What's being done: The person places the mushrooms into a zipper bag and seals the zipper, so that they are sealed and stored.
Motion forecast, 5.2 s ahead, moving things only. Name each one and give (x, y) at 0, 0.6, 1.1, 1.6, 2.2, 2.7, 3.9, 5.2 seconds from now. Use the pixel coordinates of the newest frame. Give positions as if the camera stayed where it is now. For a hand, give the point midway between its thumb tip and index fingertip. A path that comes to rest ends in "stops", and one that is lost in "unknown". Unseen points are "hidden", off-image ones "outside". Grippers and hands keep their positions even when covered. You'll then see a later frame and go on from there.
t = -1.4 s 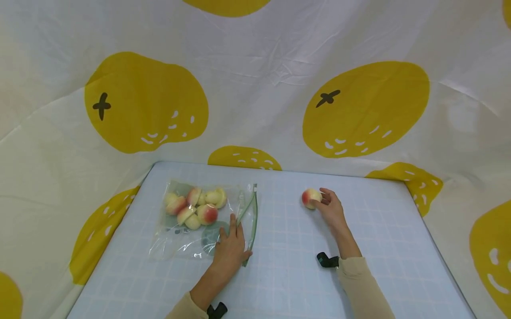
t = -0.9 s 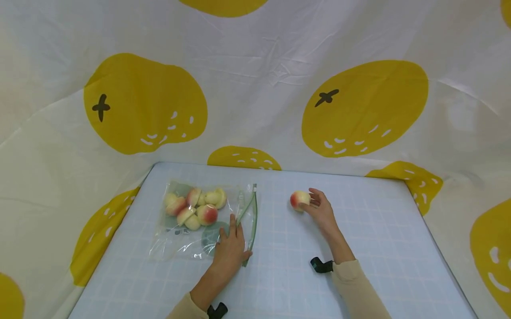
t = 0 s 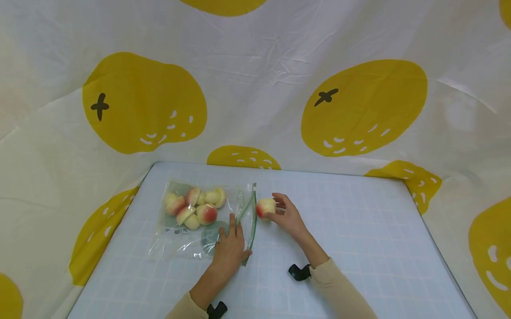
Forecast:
red and cream toy mushroom: (266, 208) (254, 211) (250, 210) (241, 207) (235, 204) (234, 205) (217, 211) (220, 211)
right hand: (269, 205) (253, 209) (250, 208) (249, 207) (249, 208) (248, 208) (235, 209) (257, 208)

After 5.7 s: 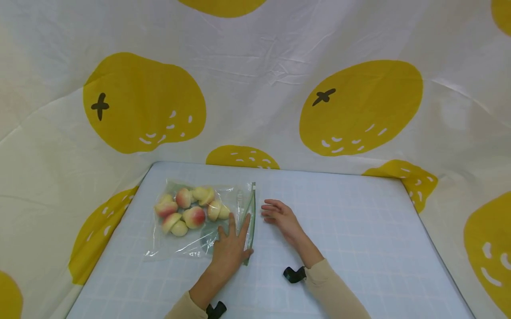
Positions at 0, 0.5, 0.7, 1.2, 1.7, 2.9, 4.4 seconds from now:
left hand: (249, 235) (244, 230) (241, 227) (243, 211) (242, 185) (251, 183) (251, 183)
right hand: (265, 207) (271, 208) (274, 208) (278, 209) (278, 206) (266, 191) (253, 187)

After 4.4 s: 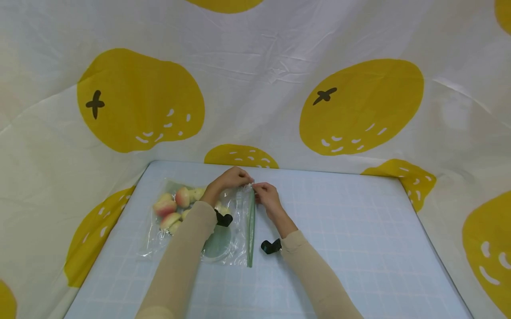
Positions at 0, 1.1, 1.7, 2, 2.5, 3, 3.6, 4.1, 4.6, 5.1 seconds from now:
right hand: (252, 187) (251, 191) (251, 195) (251, 198) (251, 202) (251, 206) (250, 213) (250, 222) (250, 231) (249, 243)

